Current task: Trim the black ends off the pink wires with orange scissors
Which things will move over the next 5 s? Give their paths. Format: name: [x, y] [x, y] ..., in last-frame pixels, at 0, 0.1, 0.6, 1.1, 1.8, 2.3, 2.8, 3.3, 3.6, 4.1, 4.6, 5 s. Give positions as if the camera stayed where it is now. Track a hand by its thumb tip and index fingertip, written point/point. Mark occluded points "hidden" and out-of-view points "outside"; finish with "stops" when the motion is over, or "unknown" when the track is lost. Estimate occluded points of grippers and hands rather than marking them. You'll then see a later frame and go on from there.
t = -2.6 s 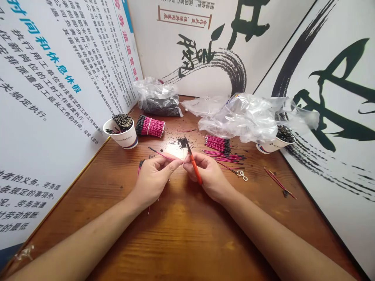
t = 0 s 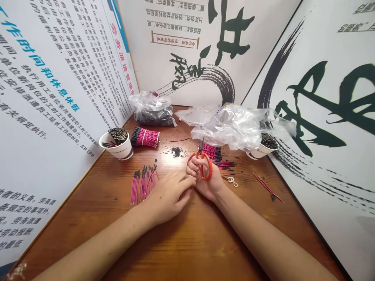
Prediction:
orange-handled scissors: [200, 160] [202, 158] [197, 161] [193, 161] [191, 168] [188, 164] [191, 167] [186, 179] [185, 181] stops
pink wire with black end: hidden hidden hidden hidden [176, 172] [177, 162] [162, 156] [166, 160] stops
left hand: [189, 190]/[195, 190] [188, 189]/[198, 186] [181, 186]/[191, 192] [177, 181]/[184, 186] [175, 170]/[176, 172] [178, 162]/[179, 164] [166, 155]/[167, 157] [170, 160]/[170, 161] [168, 159]/[168, 162] stops
right hand: [196, 160]/[200, 166] [196, 159]/[200, 165] [191, 163]/[196, 166] [184, 164]/[189, 167] [180, 167]/[184, 169] [179, 165]/[182, 169] [188, 169]/[186, 168] [183, 184]/[184, 183] [182, 186]/[179, 184] [179, 186]/[178, 188] stops

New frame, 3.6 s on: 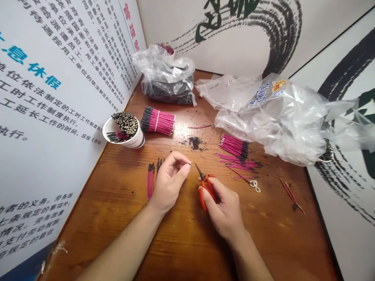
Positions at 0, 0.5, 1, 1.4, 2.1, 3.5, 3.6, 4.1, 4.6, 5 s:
orange-handled scissors: [204, 184] [203, 184] [203, 184] [202, 184] [202, 184] [203, 185] [203, 185] [218, 182] [214, 184] [219, 192]
right hand: [201, 191]/[198, 186] [199, 191]/[197, 190] [199, 191]/[196, 190] [198, 191]/[197, 191] [199, 191]/[198, 192] [199, 190]/[199, 196] [200, 190]/[200, 196] [210, 184]/[209, 184] [205, 187]/[212, 195] [206, 189]/[218, 195]

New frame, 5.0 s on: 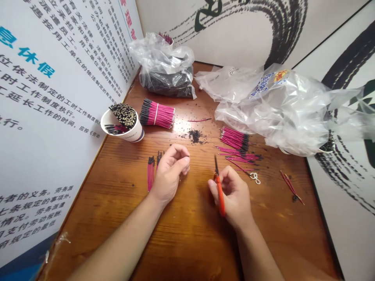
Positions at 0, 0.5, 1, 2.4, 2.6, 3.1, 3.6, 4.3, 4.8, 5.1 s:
orange-handled scissors: [219, 183] [203, 182] stops
right hand: [206, 180]/[218, 186] [199, 186]/[198, 172] [196, 187]/[194, 172] [196, 187]/[193, 172] [198, 187]/[194, 173] stops

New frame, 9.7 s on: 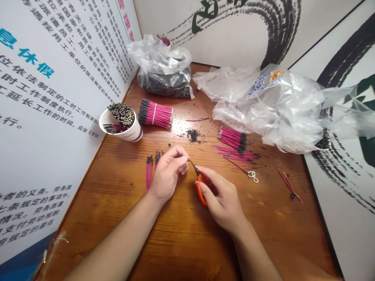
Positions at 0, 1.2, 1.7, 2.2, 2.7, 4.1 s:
pink wire with black end: [183, 157] [183, 157] [183, 157] [183, 157] [182, 157] [194, 163]
left hand: [188, 157]/[186, 163] [188, 156]/[186, 163] [188, 156]/[185, 164] [188, 157]/[185, 165] [187, 156]/[185, 165] [195, 165]/[198, 169]
right hand: [200, 185]/[194, 171] [201, 184]/[195, 170] [199, 186]/[193, 171] [200, 184]/[194, 170] [198, 185]/[194, 171] [204, 179]/[205, 165]

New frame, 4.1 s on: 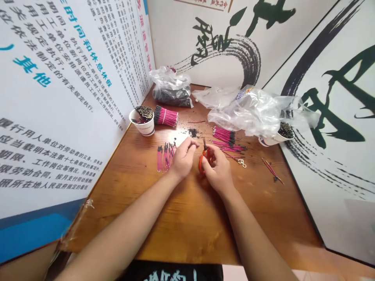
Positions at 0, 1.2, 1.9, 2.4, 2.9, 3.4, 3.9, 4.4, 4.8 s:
orange-handled scissors: [204, 156] [213, 145] [204, 144] [201, 145] stops
pink wire with black end: [195, 144] [203, 142] [189, 132] stops
left hand: [195, 145]/[197, 149] [200, 145]/[200, 145] [189, 134]/[189, 134] stops
right hand: [202, 158]/[203, 148] [211, 150]/[214, 140] [203, 146]/[204, 141] [201, 147]/[201, 141] [200, 146]/[200, 142] [200, 146]/[199, 141] [199, 146]/[199, 140] [199, 146]/[199, 139] [200, 146]/[196, 139]

